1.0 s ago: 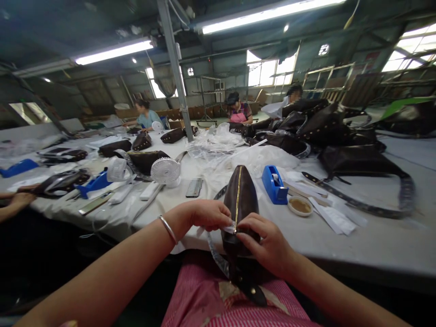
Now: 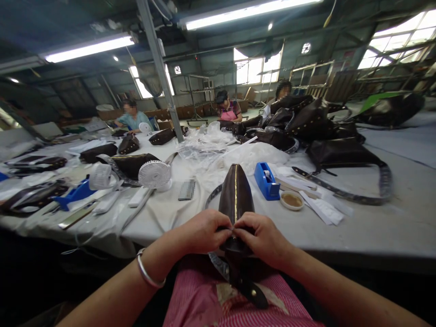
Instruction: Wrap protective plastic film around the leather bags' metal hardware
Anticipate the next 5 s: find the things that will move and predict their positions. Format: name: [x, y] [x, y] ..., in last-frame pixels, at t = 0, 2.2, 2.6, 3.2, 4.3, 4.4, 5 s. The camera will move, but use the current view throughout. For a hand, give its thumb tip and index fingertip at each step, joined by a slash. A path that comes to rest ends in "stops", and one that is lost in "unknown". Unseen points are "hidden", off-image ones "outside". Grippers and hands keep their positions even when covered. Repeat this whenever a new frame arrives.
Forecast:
dark brown leather bag with gold zipper and buckle strap: [236, 203] [242, 202] [242, 205] [243, 200] [244, 202] [246, 202] [248, 199]
small clear plastic zipper-pull wrap: [232, 233] [245, 224] [251, 227] [255, 230] [254, 229] [255, 230] [251, 223]
left hand: [229, 234]/[228, 241] [247, 220]/[241, 234] [247, 226]/[246, 237] [253, 230]/[254, 241] [252, 225]/[248, 242] [255, 225]/[250, 240] [259, 220]/[249, 229]

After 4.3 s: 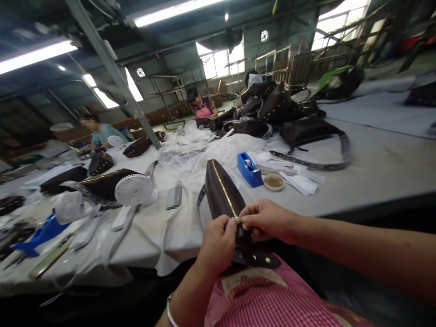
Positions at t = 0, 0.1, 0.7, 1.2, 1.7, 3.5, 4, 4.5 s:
dark brown leather bag with gold zipper and buckle strap: [223, 198] [225, 197] [227, 194] [225, 196] [224, 194] [221, 203] [220, 209] [220, 216]
small clear plastic zipper-pull wrap: [237, 222] [238, 222] [234, 217] [233, 223] [228, 226] [212, 226] [222, 217] [232, 208]
left hand: [235, 219]/[233, 236] [237, 218]/[235, 234] [239, 213]/[232, 224] [231, 224]/[228, 237] [229, 232]/[228, 240] [197, 221]/[201, 230] unknown
right hand: [239, 221]/[242, 224] [242, 224]/[242, 221] [237, 222]/[237, 221] [234, 226]/[233, 222] [228, 217]/[216, 219] unknown

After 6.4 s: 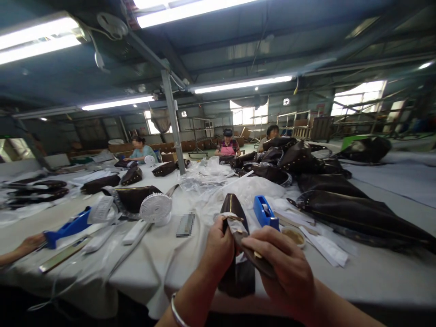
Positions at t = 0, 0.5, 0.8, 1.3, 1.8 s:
left hand: [239, 222]/[240, 223] [235, 218]/[241, 232] [248, 234]/[249, 240] [204, 219]/[222, 223] [220, 230]/[221, 228]
right hand: [254, 250]/[240, 242] [258, 210]/[249, 217] [248, 212]/[238, 226] [239, 206]/[238, 201] [239, 211]/[236, 207]

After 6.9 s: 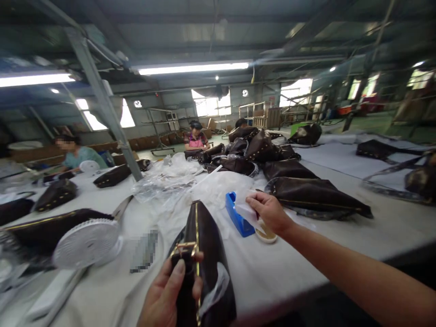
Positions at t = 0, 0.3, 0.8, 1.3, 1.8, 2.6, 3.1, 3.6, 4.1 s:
dark brown leather bag with gold zipper and buckle strap: hidden [185, 299] [188, 317] [218, 300] [220, 287] [190, 319] [185, 324] [192, 310] [208, 306]
long white protective film strip: [248, 212] outside outside outside [218, 322] outside outside outside [217, 287]
right hand: [247, 199]/[247, 206] [198, 278]/[205, 287] [207, 286]/[213, 294] [246, 312]/[225, 312] [262, 238]/[260, 238] outside outside outside [223, 254]/[231, 267]

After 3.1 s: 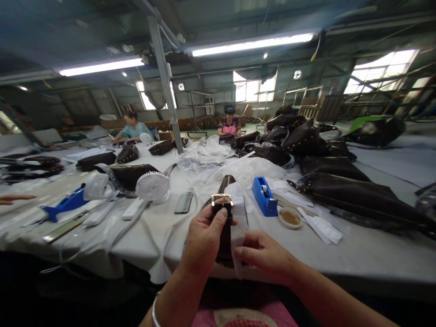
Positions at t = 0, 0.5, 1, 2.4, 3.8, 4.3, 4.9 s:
dark brown leather bag with gold zipper and buckle strap: [228, 222] [231, 218] [243, 217] [224, 222] [222, 223] [223, 224] [223, 220]
long white protective film strip: [238, 231] [244, 231] [247, 217] [240, 215] [229, 221] [233, 203] [230, 216]
left hand: [228, 208]/[228, 204] [232, 205]/[231, 203] [234, 209]/[237, 211] [240, 235]/[243, 249] [233, 232]/[236, 246] [234, 241]/[237, 252] [230, 231]/[235, 232]
right hand: [233, 254]/[235, 264] [239, 254]/[250, 271] [252, 205]/[256, 215] unknown

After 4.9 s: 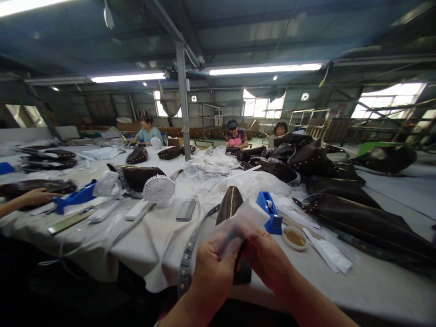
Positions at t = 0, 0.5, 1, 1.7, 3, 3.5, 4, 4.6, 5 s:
dark brown leather bag with gold zipper and buckle strap: [232, 229] [230, 229] [230, 228] [231, 234] [232, 234] [231, 233] [239, 235] [233, 236] [229, 237]
long white protective film strip: [240, 225] [272, 288] [269, 264] [250, 229] [245, 215] [227, 217] [240, 214] [236, 230] [234, 227]
left hand: [239, 240]/[243, 243] [245, 261]/[249, 256] [242, 255]/[244, 265] [230, 236]/[233, 236] [227, 236]/[225, 253] [225, 229]/[227, 240] [236, 248]/[235, 265] [223, 240]/[222, 235] [222, 234]/[226, 236]
right hand: [243, 228]/[233, 229] [249, 254]/[247, 224] [241, 249]/[232, 237] [241, 236]/[241, 237] [231, 240]/[234, 249] [231, 238]/[231, 246] [242, 239]/[243, 249] [240, 241]/[238, 247] [237, 239]/[235, 246]

